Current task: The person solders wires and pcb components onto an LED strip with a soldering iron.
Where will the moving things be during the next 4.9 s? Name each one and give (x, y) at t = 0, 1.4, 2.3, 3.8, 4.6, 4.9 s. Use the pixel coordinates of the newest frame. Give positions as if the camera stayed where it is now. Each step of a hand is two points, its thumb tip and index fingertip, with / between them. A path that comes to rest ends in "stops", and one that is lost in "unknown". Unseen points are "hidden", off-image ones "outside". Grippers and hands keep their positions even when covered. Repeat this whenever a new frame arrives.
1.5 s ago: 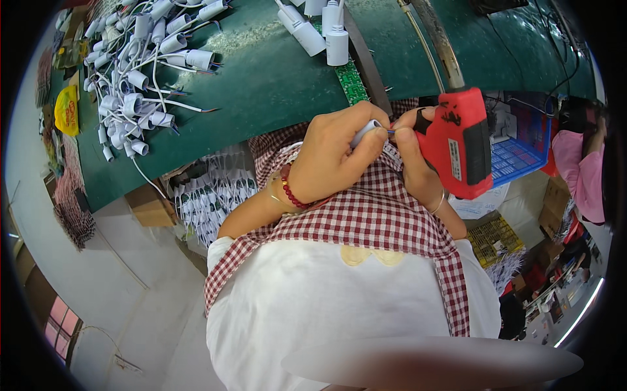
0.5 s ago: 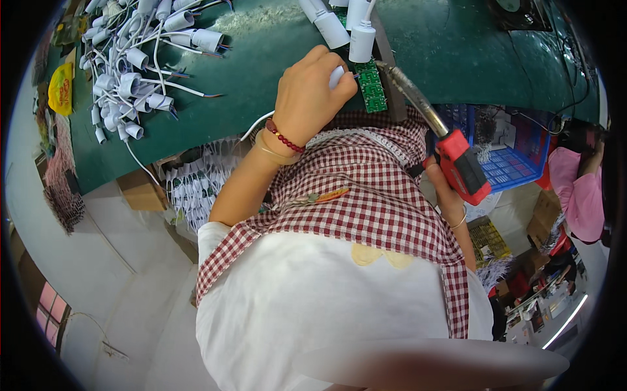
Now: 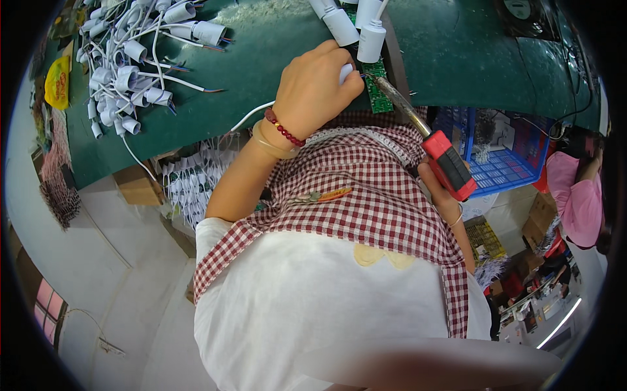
red soldering gun: (444, 158) (449, 163) (468, 158) (467, 167) (447, 167) (443, 166)
white lamp socket with wire: (344, 73) (347, 70) (344, 69) (338, 55) stops
white lamp socket with wire: (209, 32) (209, 32) (209, 32) (334, 99) (344, 91) (346, 89)
left hand: (351, 74)/(344, 69) (353, 72)/(343, 68) (324, 72)/(347, 59) (350, 93)/(342, 90) (358, 87)/(353, 86) (357, 87)/(354, 85)
right hand: (419, 168)/(426, 162) (419, 173)/(429, 163) (436, 162)/(445, 143) (435, 172)/(439, 162) (420, 178)/(426, 169) (418, 179)/(425, 169)

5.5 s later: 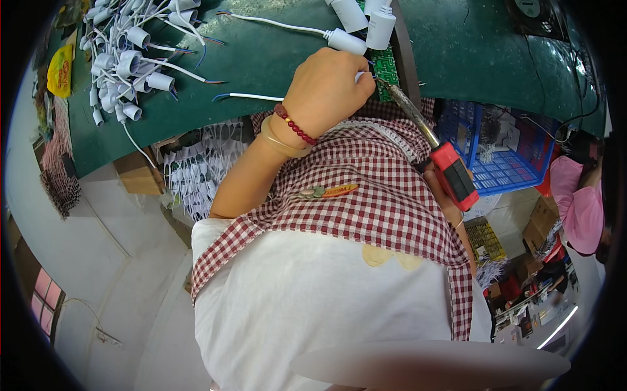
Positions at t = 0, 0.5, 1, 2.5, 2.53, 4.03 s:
red soldering gun: (449, 167) (456, 168) (456, 168) (494, 164) (495, 163) (497, 156)
white lamp socket with wire: (358, 77) (358, 77) (358, 77) (378, 58) stops
left hand: (365, 76)/(360, 75) (366, 76)/(360, 74) (365, 76)/(360, 75) outside outside (242, 16)/(219, 3)
right hand: (422, 176)/(430, 165) (426, 175)/(434, 165) (424, 176)/(433, 164) (463, 162)/(473, 148) (464, 161)/(474, 147) (465, 155)/(474, 140)

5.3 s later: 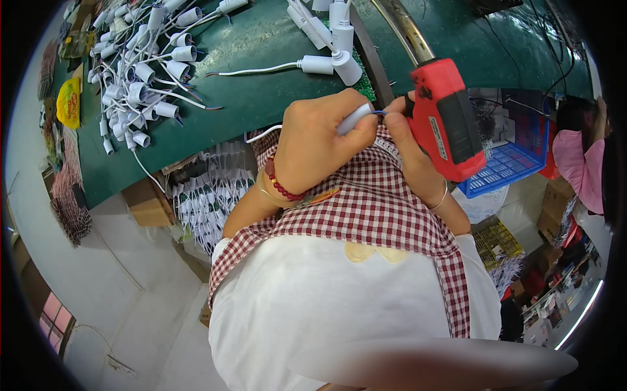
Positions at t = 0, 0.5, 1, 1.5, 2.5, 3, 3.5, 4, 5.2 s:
red soldering gun: (443, 109) (467, 110) (451, 100) (467, 150) (443, 163) (439, 164) (438, 168) (447, 169) (446, 165)
white lamp socket with wire: (355, 119) (365, 143) (341, 116) (334, 102) (337, 99) stops
left hand: (365, 119)/(362, 110) (385, 152)/(388, 139) (354, 117)/(351, 113) (345, 101)/(340, 98) (344, 97)/(338, 89) (343, 97)/(337, 90) (344, 96)/(337, 94) stops
right hand: (383, 118)/(393, 104) (405, 135)/(421, 102) (404, 122)/(416, 93) (436, 162)/(442, 149) (419, 178)/(424, 171) stops

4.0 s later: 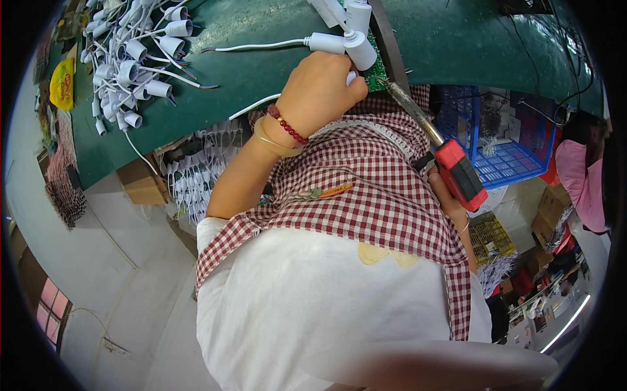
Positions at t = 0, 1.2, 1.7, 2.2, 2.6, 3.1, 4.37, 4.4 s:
red soldering gun: (456, 166) (455, 162) (468, 161) (504, 154) (506, 159) (513, 146) (531, 110) (532, 112)
green circuit board strip with sockets: (373, 56) (373, 56) (373, 56) (373, 56) (373, 56) (311, 35) (232, 198) (236, 192)
long dark bar: (389, 42) (389, 42) (389, 42) (389, 42) (412, 19) (415, 6) stops
white lamp socket with wire: (350, 78) (349, 78) (347, 81) (333, 83) (320, 86) hidden hidden hidden
left hand: (357, 79)/(348, 76) (355, 79)/(343, 78) (353, 82)/(345, 77) (383, 76)/(380, 60) (398, 71)/(403, 44) (312, 24)/(293, 21) (221, 198)/(212, 209) (228, 190)/(220, 200)
right hand: (429, 175)/(436, 162) (429, 172)/(434, 163) (436, 168)/(440, 156) (473, 153)/(485, 137) (477, 156)/(489, 143) (483, 143)/(493, 130) (492, 97)/(496, 69) (494, 100)/(497, 73)

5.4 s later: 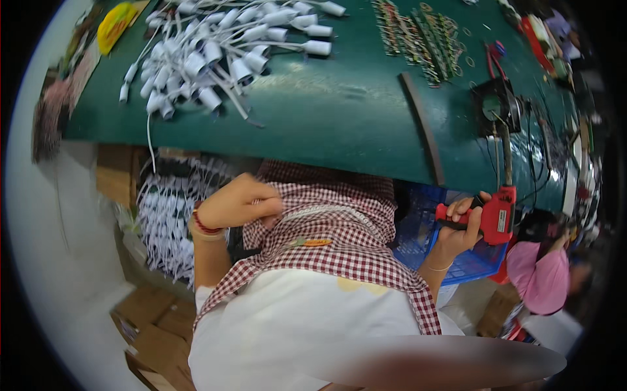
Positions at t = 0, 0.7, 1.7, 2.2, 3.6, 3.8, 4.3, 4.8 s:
red soldering gun: (498, 210) (500, 213) (500, 193) (449, 151) (510, 187) (508, 206) (508, 207) (506, 197)
green circuit board strip: (385, 27) (386, 34) (394, 37) (393, 132) (381, 111) (372, 114) stops
long dark bar: (424, 125) (424, 125) (424, 125) (424, 125) (424, 125) (424, 125) (425, 117) (387, 116)
left hand: (279, 209)/(277, 214) (387, 29)/(372, 23) (392, 24)/(389, 26) (383, 120)/(398, 115) (367, 104)/(399, 114) (361, 107)/(386, 114) (407, 103)/(425, 115) (366, 103)/(388, 114)
right hand: (479, 208)/(485, 192) (480, 207)/(486, 196) (475, 187)/(483, 173) (403, 152)/(419, 142) (480, 174)/(494, 171) (483, 191)/(496, 189) (483, 194)/(495, 192) (479, 188)/(492, 183)

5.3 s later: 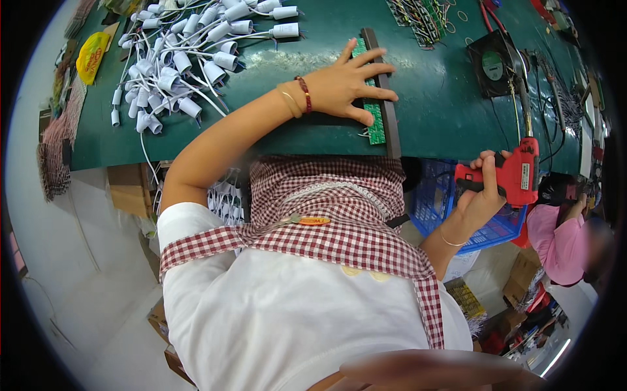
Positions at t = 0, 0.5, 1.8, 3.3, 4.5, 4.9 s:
red soldering gun: (518, 169) (515, 163) (452, 103) (441, 106) (449, 109) (463, 114)
white lamp socket with wire: (285, 31) (302, 35) (388, 119) (338, 46) stops
left hand: (372, 124)/(393, 98) (306, 38)/(299, 24) (394, 123)/(392, 116) (348, 56)/(341, 60) stops
right hand: (488, 156)/(503, 151) (490, 155)/(499, 146) (410, 122)/(416, 116) (418, 125)/(426, 122) (423, 128)/(429, 122) (436, 132)/(442, 119)

